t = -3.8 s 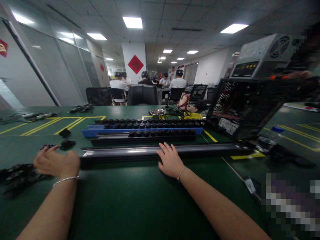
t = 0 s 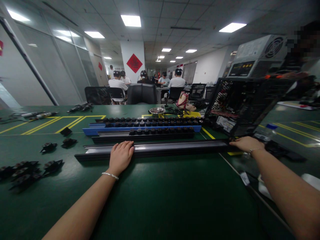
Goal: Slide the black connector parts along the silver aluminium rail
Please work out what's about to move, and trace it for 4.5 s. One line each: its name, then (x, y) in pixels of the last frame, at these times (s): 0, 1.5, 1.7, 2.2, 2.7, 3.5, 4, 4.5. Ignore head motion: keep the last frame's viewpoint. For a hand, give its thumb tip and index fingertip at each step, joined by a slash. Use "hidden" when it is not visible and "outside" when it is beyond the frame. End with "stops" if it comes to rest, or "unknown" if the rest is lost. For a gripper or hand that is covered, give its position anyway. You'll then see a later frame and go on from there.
black connector part: (233, 140) (224, 140) (222, 141) (218, 141) (215, 141) (209, 142) (205, 142) (202, 142)
right hand: (229, 142)/(234, 143) (222, 143)/(226, 145) (220, 143)/(223, 144) (217, 143)/(221, 145) (213, 143)/(217, 145) (206, 143)/(210, 146) (203, 143)/(206, 146) (201, 144)/(203, 145)

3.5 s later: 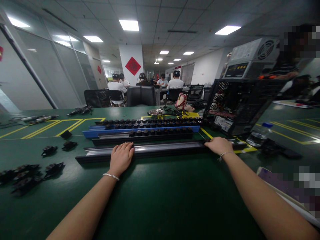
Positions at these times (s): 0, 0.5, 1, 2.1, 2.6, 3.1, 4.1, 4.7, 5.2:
black connector part: (207, 141) (203, 142) (200, 142) (196, 142) (195, 142) (193, 142) (189, 142) (185, 143) (183, 143)
right hand: (205, 143)/(209, 146) (201, 143)/(205, 146) (199, 143)/(202, 145) (195, 144)/(198, 145) (193, 144)/(196, 146) (193, 144)/(195, 146) (189, 144)/(192, 146) (184, 145)/(188, 147) (182, 144)/(185, 147)

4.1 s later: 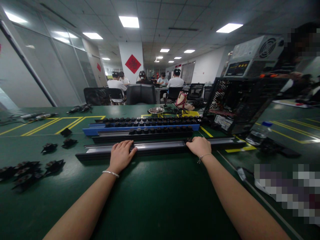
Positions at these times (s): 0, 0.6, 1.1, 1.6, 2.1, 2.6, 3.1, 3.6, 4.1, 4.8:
black connector part: (189, 141) (185, 141) (183, 142) (181, 142) (180, 142) (176, 142) (173, 142) (171, 142) (170, 143) (167, 143)
right hand: (188, 143)/(192, 144) (184, 143)/(187, 145) (182, 142)/(185, 145) (179, 143)/(183, 145) (179, 143)/(183, 146) (175, 144)/(178, 147) (174, 145)/(176, 147) (172, 146)/(174, 148) (172, 146)/(173, 148) (171, 148)/(170, 149)

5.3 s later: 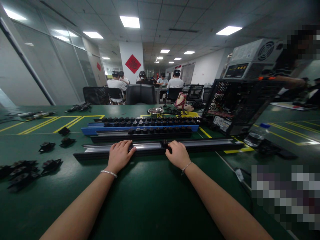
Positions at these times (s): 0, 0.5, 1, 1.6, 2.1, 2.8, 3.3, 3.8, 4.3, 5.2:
black connector part: (165, 143) (163, 143) (161, 144) (160, 144) (160, 144) (153, 144) (152, 144) (151, 144) (145, 144) (146, 143)
left hand: (135, 148)/(132, 142) (135, 147)/(132, 141) (135, 147)/(132, 141) (135, 148)/(132, 141) (135, 148)/(132, 142) (135, 148)/(132, 141) (135, 147)/(132, 141) (139, 150)/(138, 140) (146, 158)/(149, 144) (148, 154)/(151, 144)
right hand: (168, 149)/(167, 149) (165, 150)/(165, 148) (163, 151)/(163, 148) (165, 149)/(163, 149) (165, 152)/(163, 149) (158, 155)/(155, 148) (153, 156)/(154, 147) (150, 156)/(153, 146) (149, 157)/(150, 147) (156, 154)/(156, 148)

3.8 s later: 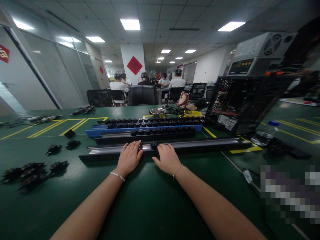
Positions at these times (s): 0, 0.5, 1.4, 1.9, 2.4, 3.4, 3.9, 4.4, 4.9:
black connector part: (154, 145) (148, 145) (149, 144) (148, 145) (144, 145) (139, 145) (136, 145) (133, 146) (131, 146)
left hand: (142, 151)/(141, 141) (149, 159)/(152, 145) (151, 155)/(154, 145) (154, 157)/(153, 145) (153, 157)/(149, 145) (149, 158)/(144, 145) (146, 158)/(140, 145) unknown
right hand: (153, 157)/(156, 147) (152, 158)/(153, 148) (159, 155)/(159, 148) stops

